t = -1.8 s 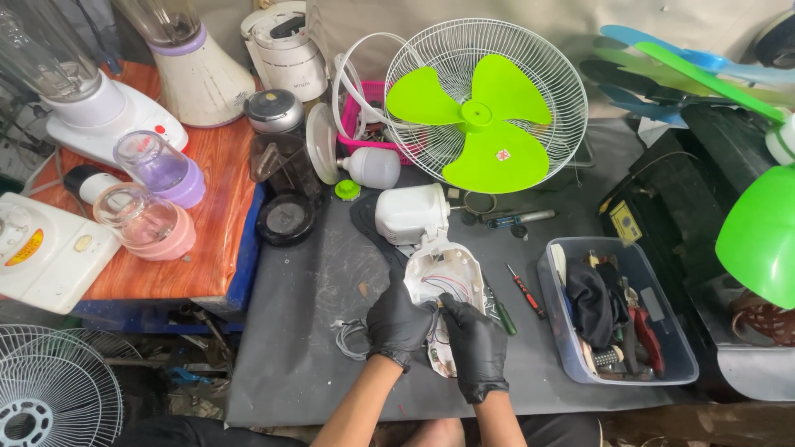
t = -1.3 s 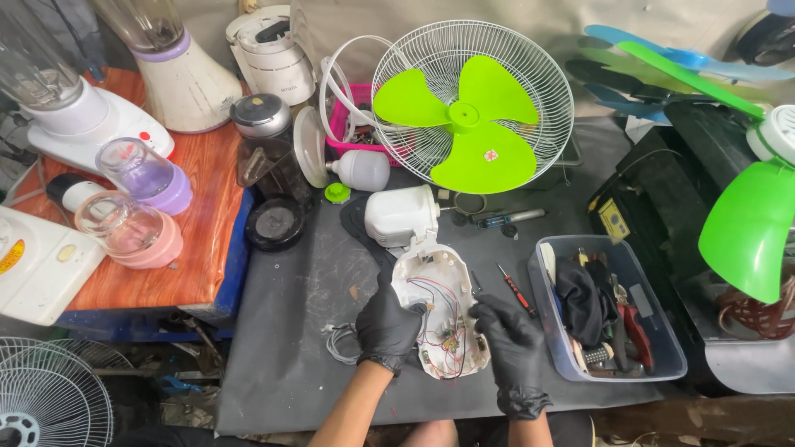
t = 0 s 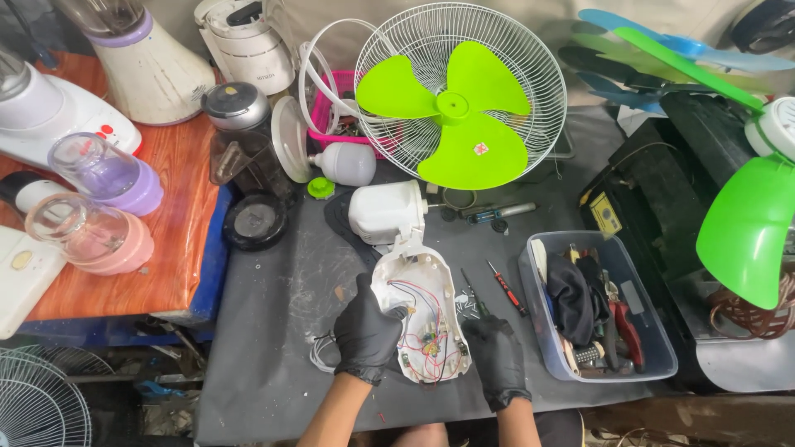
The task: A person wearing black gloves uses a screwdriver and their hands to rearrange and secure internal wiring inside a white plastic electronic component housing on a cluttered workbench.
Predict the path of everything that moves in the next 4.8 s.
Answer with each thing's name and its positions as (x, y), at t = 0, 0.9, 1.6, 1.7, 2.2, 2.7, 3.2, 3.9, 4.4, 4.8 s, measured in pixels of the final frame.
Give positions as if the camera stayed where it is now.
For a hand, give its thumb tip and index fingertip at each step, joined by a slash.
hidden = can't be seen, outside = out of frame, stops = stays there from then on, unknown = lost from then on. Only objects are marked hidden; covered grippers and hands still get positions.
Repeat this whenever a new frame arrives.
left hand: (401, 308)/(371, 289) (403, 309)/(375, 283) (406, 306)/(376, 284) (403, 310)/(374, 278) (402, 308)/(376, 283) (393, 312)/(369, 269) (396, 312)/(371, 276) stops
right hand: (472, 336)/(468, 340) (437, 336)/(437, 327) (417, 321)/(416, 316) (419, 318)/(418, 313) stops

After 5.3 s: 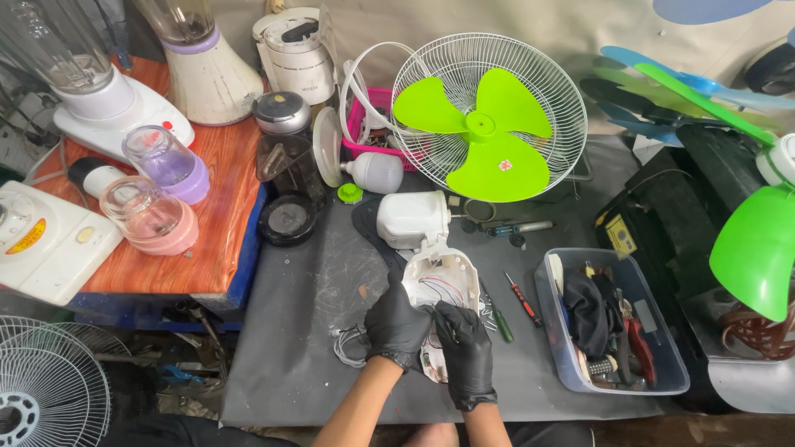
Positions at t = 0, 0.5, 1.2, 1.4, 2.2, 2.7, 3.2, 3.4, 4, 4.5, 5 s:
left hand: (422, 307)/(399, 275) (425, 305)/(402, 275) (421, 309)/(393, 273) (422, 309)/(395, 273) (428, 306)/(405, 270) (424, 306)/(404, 265) (420, 306)/(405, 266) (419, 307)/(406, 264) (420, 306)/(406, 304) (422, 303)/(412, 293) (424, 306)/(407, 280)
right hand: (440, 317)/(441, 306) (520, 315)/(522, 303) (460, 342)/(454, 327) (465, 338)/(458, 330) (459, 334)/(466, 326) (430, 329)/(428, 311) stops

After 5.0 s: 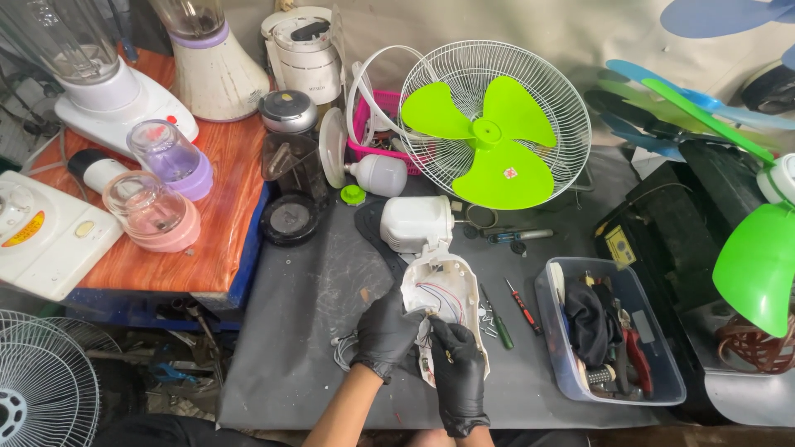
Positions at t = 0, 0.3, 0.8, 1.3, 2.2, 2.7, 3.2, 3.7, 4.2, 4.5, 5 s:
left hand: (426, 311)/(409, 284) (420, 312)/(408, 285) (417, 316)/(406, 277) (425, 313)/(405, 289) (418, 313)/(407, 288) (420, 312)/(410, 297) (421, 312)/(408, 301) (424, 313)/(405, 310) (409, 319)/(406, 310) stops
right hand: (434, 338)/(433, 317) (434, 336)/(432, 318) (435, 337)/(432, 319) (434, 335)/(433, 318) (435, 335)/(434, 318) (436, 337)/(434, 319) (435, 338)/(434, 318) (434, 329)/(442, 320) (429, 324)/(436, 315) stops

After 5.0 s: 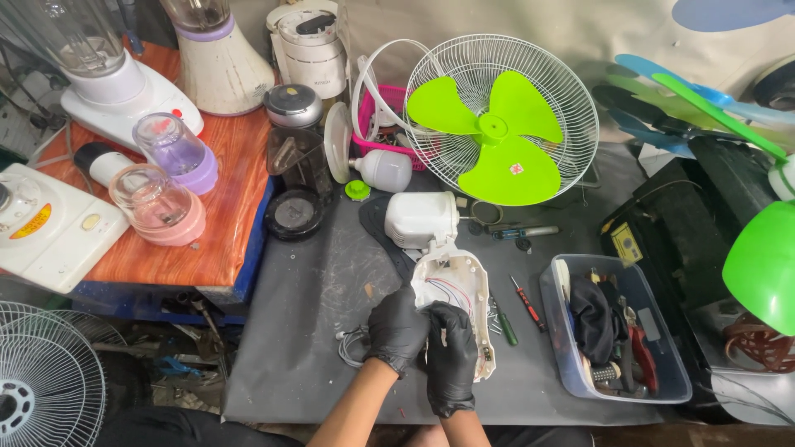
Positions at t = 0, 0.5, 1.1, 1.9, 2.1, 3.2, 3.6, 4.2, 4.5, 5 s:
left hand: (416, 313)/(412, 311) (416, 316)/(411, 309) (419, 316)/(411, 306) (431, 306)/(415, 308) (423, 309)/(416, 305) (417, 314)/(415, 313) stops
right hand: (436, 318)/(432, 312) (440, 319)/(431, 309) (449, 315)/(433, 315) (444, 316)/(438, 307) (437, 316)/(432, 307) (439, 324)/(440, 307) (440, 322)/(444, 307) (440, 325)/(457, 308) (454, 320)/(439, 306) (448, 316)/(439, 308)

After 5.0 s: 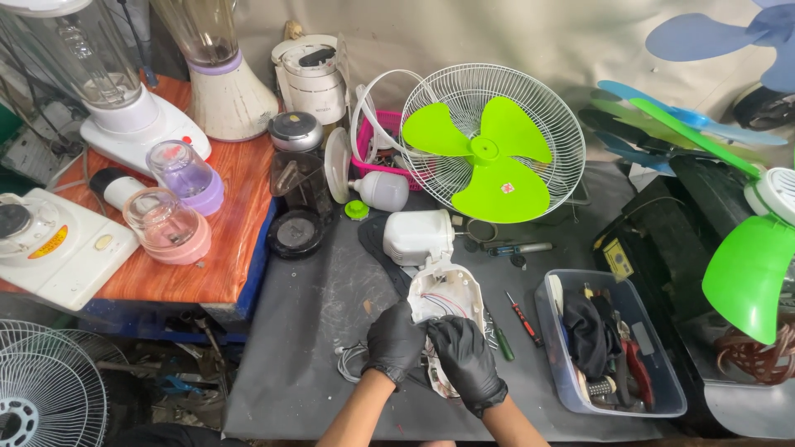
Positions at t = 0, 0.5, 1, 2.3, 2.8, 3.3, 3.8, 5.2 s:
white plastic fan housing with wiring: (446, 308) (446, 308) (446, 307) (445, 307) (444, 306) (439, 317) (414, 319) (382, 319)
grey coiled cable: (350, 363) (350, 363) (350, 363) (350, 363) (350, 363) (350, 363) hidden (321, 354)
left hand: (411, 327)/(409, 327) (415, 325)/(411, 326) (408, 328)/(409, 326) (421, 321)/(410, 326) (422, 321)/(410, 326) (419, 316)/(411, 285) (390, 315)/(385, 285) (365, 357)/(360, 332)
right hand: (441, 330)/(432, 323) (441, 330)/(430, 321) (443, 330)/(430, 317) (444, 329)/(430, 316) (432, 326)/(430, 321) (490, 319)/(503, 306) (440, 341)/(430, 340) (434, 340)/(422, 329)

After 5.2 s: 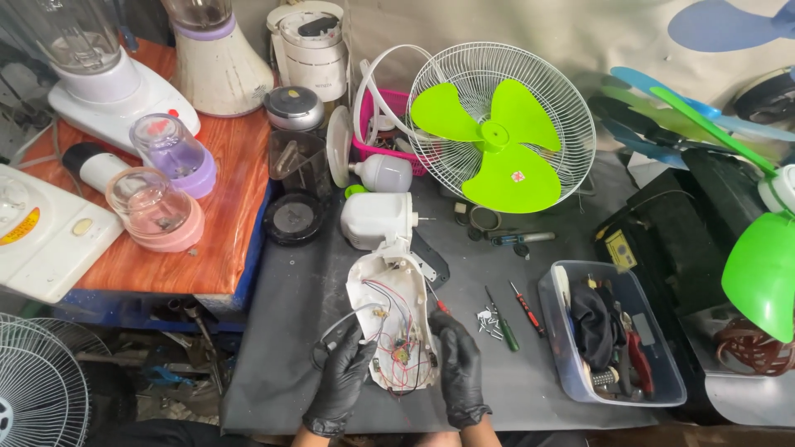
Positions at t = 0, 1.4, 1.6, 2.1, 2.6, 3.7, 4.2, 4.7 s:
white plastic fan housing with wiring: (391, 309) (414, 309) stops
black soldering gun with red collar: (430, 262) (427, 403) (420, 406) (424, 402) (412, 402) (397, 396) (381, 402) (392, 398)
grey coiled cable: (327, 345) (335, 356) stops
left hand: (373, 347)/(369, 322) (394, 337)/(391, 308) stops
right hand: (448, 331)/(433, 320) (459, 384)/(470, 360) (465, 386)/(465, 361) (464, 396)/(457, 359) (453, 397)/(438, 366) (443, 379)/(434, 348) (427, 370)/(429, 351) (433, 365)/(435, 352)

